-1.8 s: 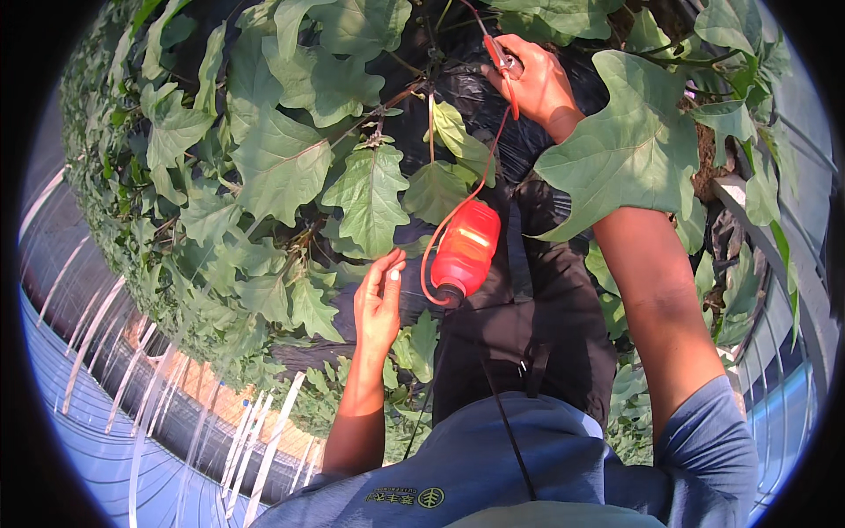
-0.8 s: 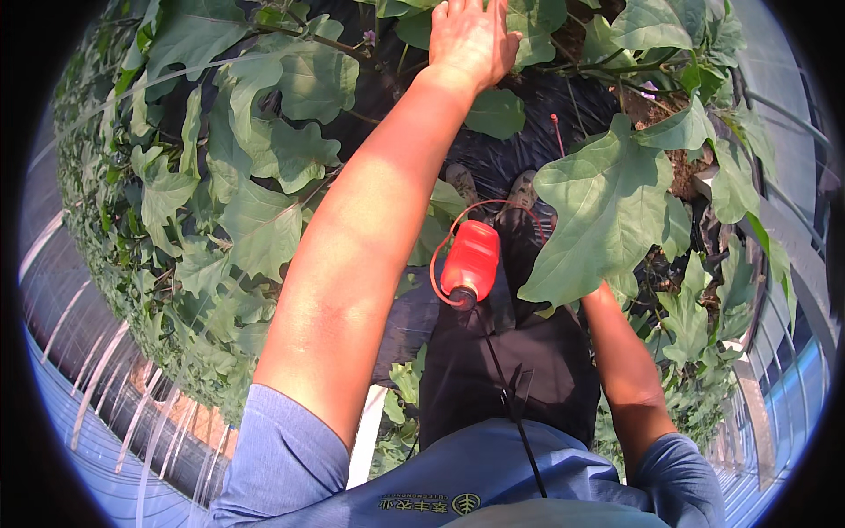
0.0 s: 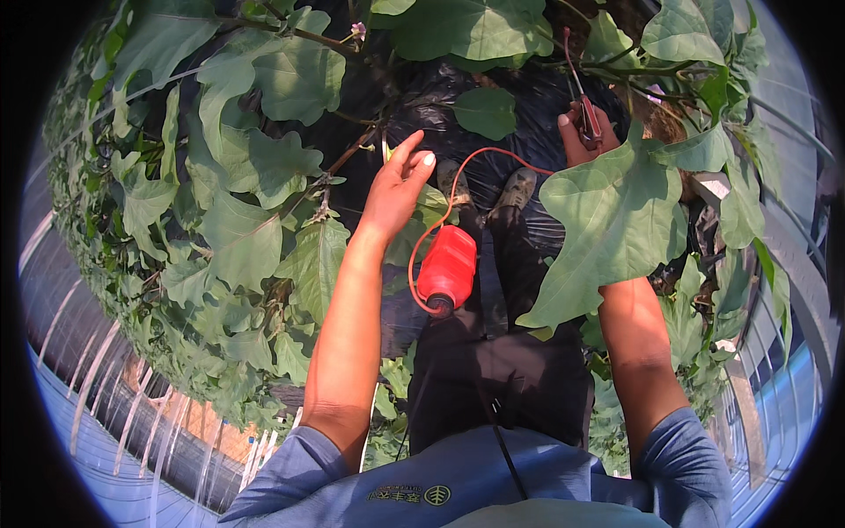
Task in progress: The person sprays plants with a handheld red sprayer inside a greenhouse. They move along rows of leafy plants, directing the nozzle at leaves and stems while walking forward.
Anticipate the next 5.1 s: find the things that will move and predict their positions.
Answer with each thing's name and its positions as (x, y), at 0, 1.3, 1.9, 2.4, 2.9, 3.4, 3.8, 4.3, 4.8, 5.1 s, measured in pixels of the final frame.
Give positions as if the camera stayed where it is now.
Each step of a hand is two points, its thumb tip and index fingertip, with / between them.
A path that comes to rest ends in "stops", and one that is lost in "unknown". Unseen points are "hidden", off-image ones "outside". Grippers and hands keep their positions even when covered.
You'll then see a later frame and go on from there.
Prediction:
red sprayer wand with tube: (589, 119) (628, 156) (589, 245) (585, 340) (622, 331) (624, 318) (607, 329) (508, 372) (491, 396) (477, 419)
left hand: (431, 160)/(421, 137) (443, 325)/(414, 291) (423, 303)/(404, 261) (440, 264)/(440, 211) (504, 270)/(508, 227) (526, 266)/(544, 222) (531, 254)/(565, 218) (549, 235)/(574, 205) (625, 272)/(629, 249) (576, 408)/(582, 396)
right hand: (565, 117)/(571, 106) (627, 146)/(625, 146) (581, 240)/(590, 235) (587, 329)/(589, 330) (632, 323)/(626, 322) (637, 312)/(632, 313) (618, 324)/(612, 322) (520, 363)/(517, 362) (502, 391)/(499, 392) (488, 413)/(488, 415)

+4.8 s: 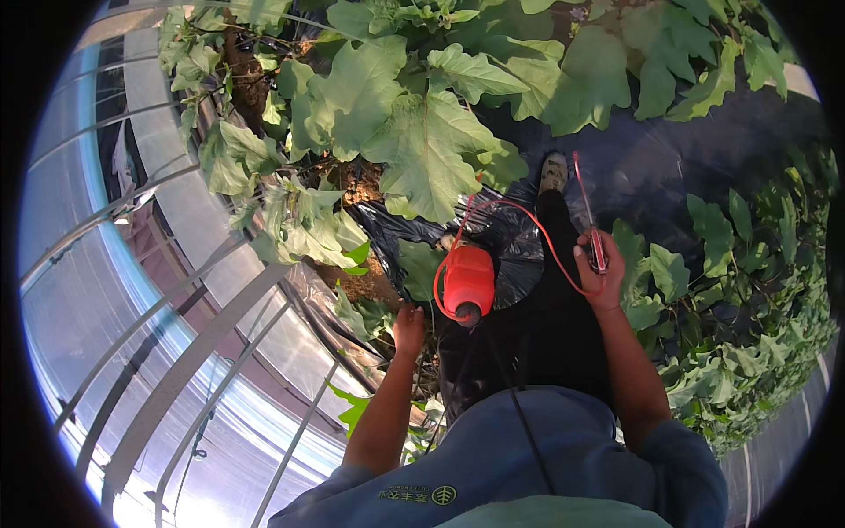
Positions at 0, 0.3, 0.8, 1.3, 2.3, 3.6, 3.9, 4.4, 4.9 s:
red sprayer wand with tube: (595, 247) (641, 219) (685, 200) (648, 168) (614, 95) (762, 213) (774, 200) (752, 123) (690, 50)
left hand: (420, 305)/(415, 301) (479, 188)/(465, 170) (535, 129)/(499, 98) (537, 146)/(530, 137) (584, 236)/(578, 221) (770, 218)/(762, 213) (780, 204)/(771, 197) (787, 152)/(780, 148) (772, 170)/(764, 161)
right hand: (577, 250)/(586, 232) (621, 218)/(630, 198) (664, 197)/(671, 179) (632, 171)/(638, 157) (596, 85)/(595, 79) (757, 206)/(761, 198) (770, 193)/(772, 186) (750, 122)/(747, 118) (682, 45)/(684, 33)

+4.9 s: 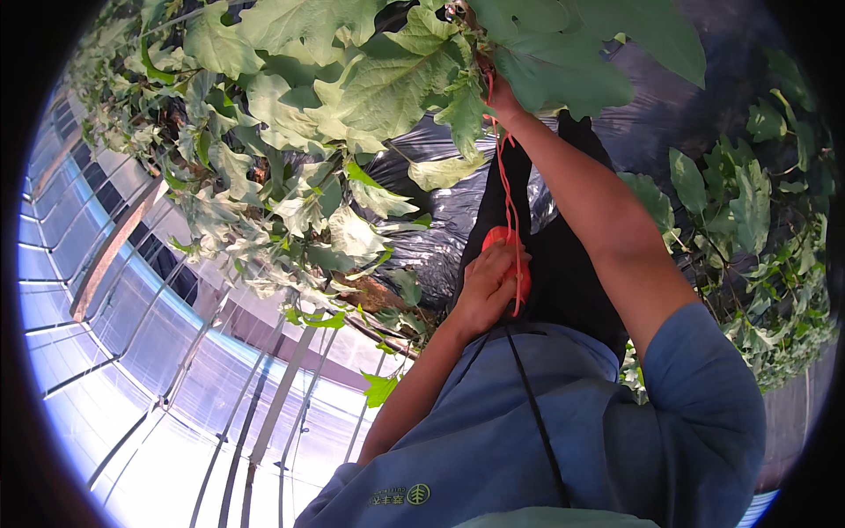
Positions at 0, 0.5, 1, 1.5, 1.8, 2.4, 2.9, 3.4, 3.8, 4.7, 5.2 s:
red sprayer wand with tube: (486, 73) (494, 66) (637, 188) (740, 242) (769, 257) (773, 281) hidden hidden hidden hidden hidden
thin plant support string: hidden hidden hidden hidden outside hidden hidden (226, 88) outside outside outside
left hand: (515, 279)/(526, 256) (518, 277)/(527, 253) (553, 251)/(558, 232) (486, 61)/(486, 51) outside outside outside (424, 60)/(471, 64) (447, 13)/(441, 25) outside (585, 28)/(564, 10)
right hand: (470, 78)/(471, 53) (472, 91)/(479, 59) (622, 192)/(631, 169) (726, 236)/(733, 228) (761, 250)/(767, 244) (765, 279)/(767, 277) (759, 280)/(762, 280) (766, 266)/(770, 265) (777, 251)/(781, 251) (793, 240)/(796, 242) (796, 239)/(800, 240)

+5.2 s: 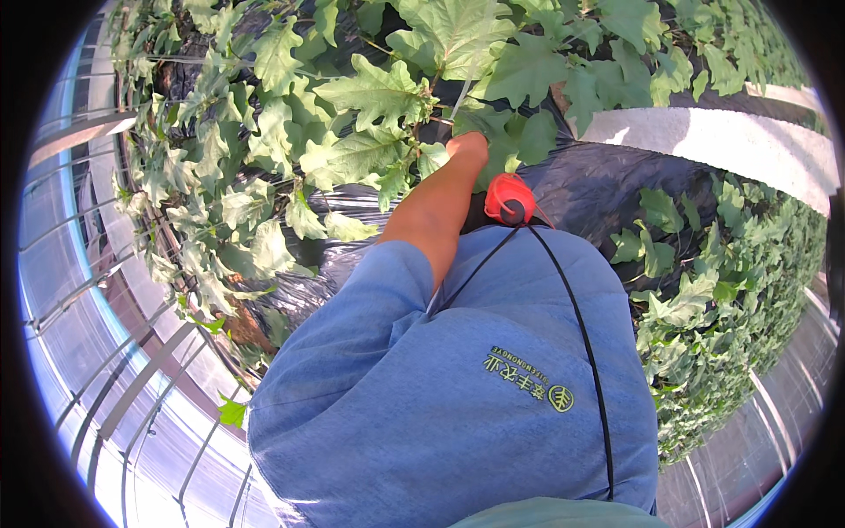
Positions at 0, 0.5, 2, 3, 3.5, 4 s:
thin plant support string: (462, 95) (430, 80) (342, 77) (488, 22) (454, 60) hidden
left hand: (477, 159)/(470, 145) (484, 166)/(468, 162) (407, 138)/(405, 131) (490, 45)/(490, 39) (468, 82)/(453, 81) (475, 165)/(457, 143)
right hand: (612, 306)/(617, 309) (609, 309)/(614, 311) (621, 300)/(629, 296) (619, 289)/(622, 288) (615, 290)/(618, 288) (616, 297)/(620, 295)

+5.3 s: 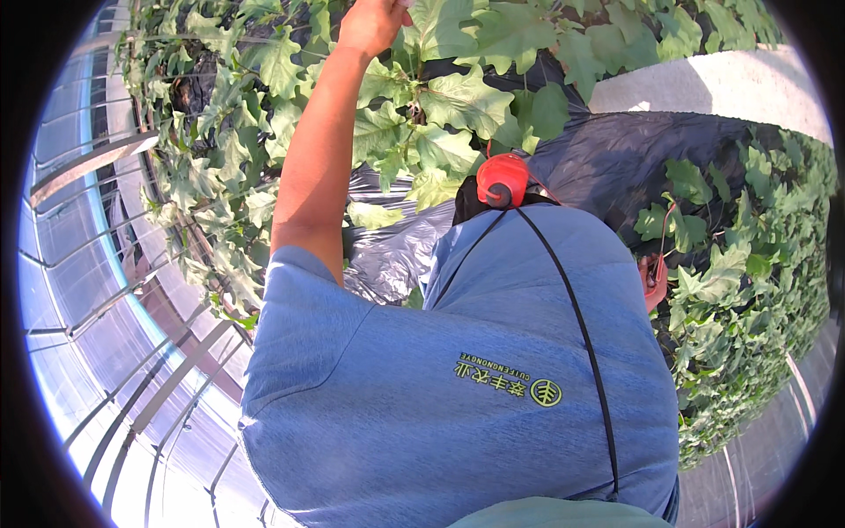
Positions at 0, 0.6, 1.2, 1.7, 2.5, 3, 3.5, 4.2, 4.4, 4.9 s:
red sprayer wand with tube: (659, 271) (654, 269) (664, 271) (665, 268) (666, 287) (670, 280) (681, 250) (687, 249) (689, 250) (690, 231)
thin plant support string: hidden (287, 96) (248, 102) (276, 132) (297, 153) (298, 166) (311, 174) (314, 138) (318, 142) (285, 152)
left hand: (410, 8)/(399, 8) (366, 90)/(354, 87) (299, 96)/(308, 100) (345, 136)/(352, 143) (382, 140)/(396, 139) (390, 152)/(407, 149) (402, 151)/(417, 146) (418, 138)/(417, 139) (424, 138)/(417, 141) (424, 130)/(389, 121)
right hand: (644, 260)/(652, 254) (640, 257)/(647, 252) (646, 258)/(653, 254) (649, 258)/(656, 252) (650, 277)/(656, 272) (654, 270)/(662, 263) (664, 242)/(671, 233) (671, 241)/(675, 231) (673, 245)/(677, 235) (675, 225)/(677, 216)

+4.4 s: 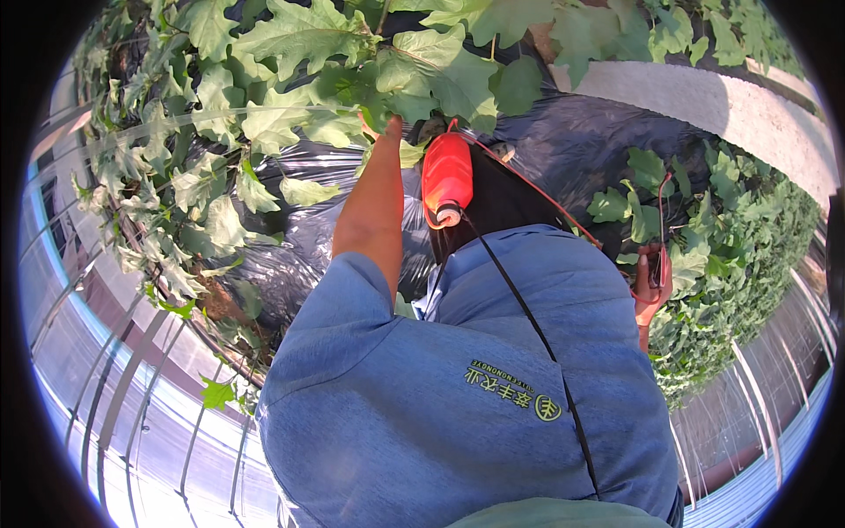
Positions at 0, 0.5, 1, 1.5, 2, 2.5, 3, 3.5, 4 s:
red sprayer wand with tube: (660, 265) (664, 246) (665, 234) (649, 247) (653, 190) (616, 126) (576, 85) (542, 39) (532, 26)
thin plant support string: (251, 110) (210, 127) (157, 81) (157, 81) hidden hidden hidden hidden hidden
left hand: (370, 104)/(363, 107) (372, 99)/(332, 87) (394, 170)/(370, 155) (389, 126)/(380, 120) (540, 121)/(525, 100) (734, 113)/(731, 69) (468, 223)/(451, 201) (446, 297)/(433, 279) (483, 293)/(469, 272)
right hand: (644, 257)/(649, 247) (649, 237)/(652, 227) (650, 224)/(656, 212) (631, 234)/(648, 220) (638, 190)/(646, 176) (608, 131)/(611, 121) (566, 88)/(573, 82) (533, 45)/(539, 38) (524, 27)/(531, 17)

